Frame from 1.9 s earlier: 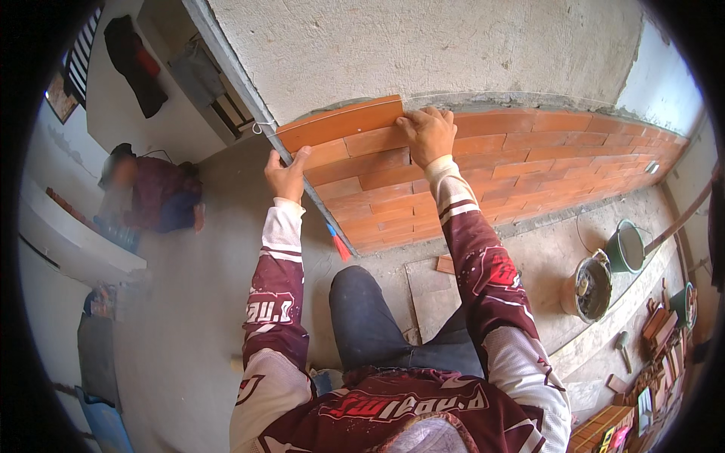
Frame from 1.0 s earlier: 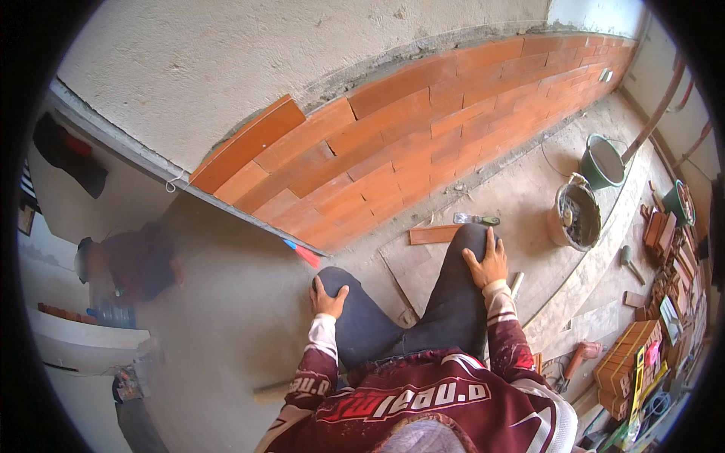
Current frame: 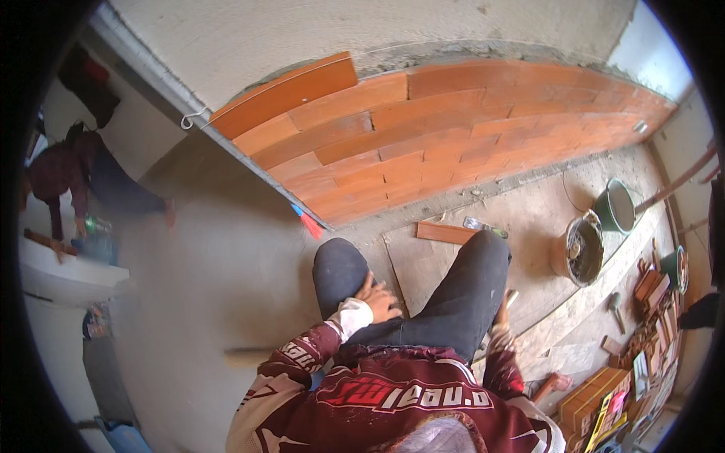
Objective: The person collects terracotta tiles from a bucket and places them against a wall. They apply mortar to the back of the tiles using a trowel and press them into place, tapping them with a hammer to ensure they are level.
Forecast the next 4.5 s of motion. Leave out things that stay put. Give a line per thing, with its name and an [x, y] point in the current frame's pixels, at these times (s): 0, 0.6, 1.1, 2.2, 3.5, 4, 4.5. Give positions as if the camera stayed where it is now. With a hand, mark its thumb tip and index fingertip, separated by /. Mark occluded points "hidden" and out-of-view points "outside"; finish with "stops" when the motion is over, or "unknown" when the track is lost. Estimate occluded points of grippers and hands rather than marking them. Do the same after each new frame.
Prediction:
left hand: [397, 311]/[391, 299] [367, 261]/[351, 241] [374, 283]/[365, 261] [327, 247]/[315, 246] [340, 273]/[323, 252] [360, 288]/[355, 294] [359, 299]/[361, 288]
right hand: [507, 290]/[487, 285] [485, 254]/[511, 239] [461, 258]/[475, 232] [511, 206]/[508, 206] [490, 219]/[488, 223] [529, 274]/[520, 273] [470, 259]/[474, 234]

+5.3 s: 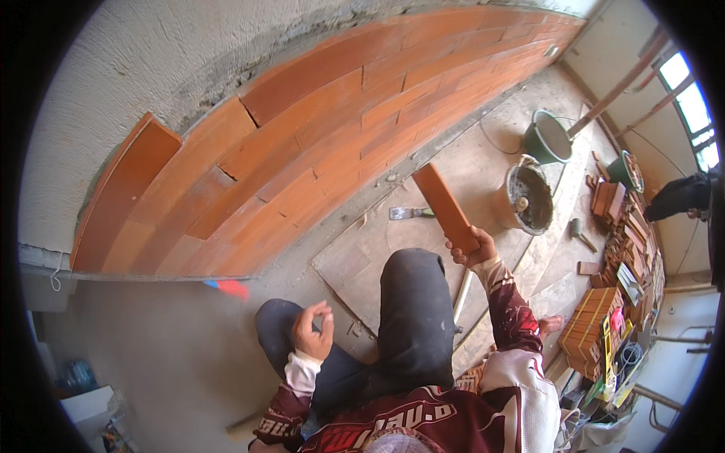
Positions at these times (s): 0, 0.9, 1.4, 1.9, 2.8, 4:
long terracotta tile: [446, 210] [334, 265] [347, 293] [329, 234] [281, 51] [267, 51]
left hand: [329, 316]/[324, 304] [324, 246]/[328, 232] [293, 266]/[303, 257] [274, 262]/[281, 253] [210, 118]/[211, 119] [198, 126]/[200, 129]
right hand: [474, 227]/[448, 229] [364, 303]/[353, 279] [384, 311]/[372, 296] [401, 213]/[396, 200] [359, 18]/[358, 11] [348, 22]/[352, 9]

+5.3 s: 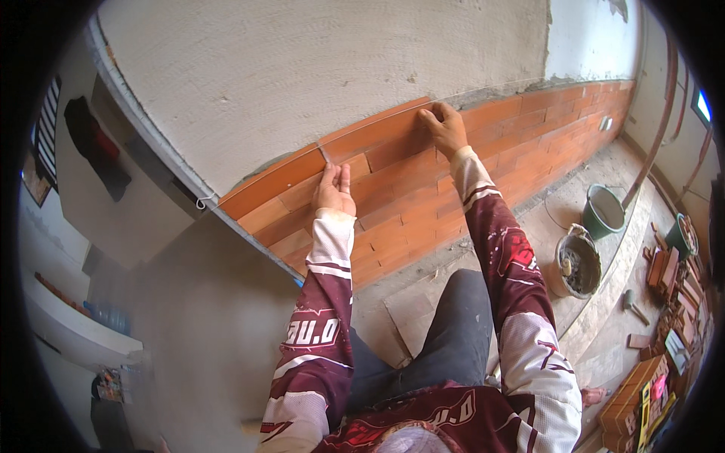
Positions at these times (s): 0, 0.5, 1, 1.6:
long terracotta tile: [375, 129] [377, 129] [383, 128] [410, 132]
left hand: [328, 165]/[330, 164] [347, 188]/[349, 190] [347, 296]/[349, 296] [345, 326]/[347, 326]
right hand: [421, 113]/[425, 110] [419, 111]/[425, 112] [429, 107]/[429, 110] [464, 123]/[452, 125]

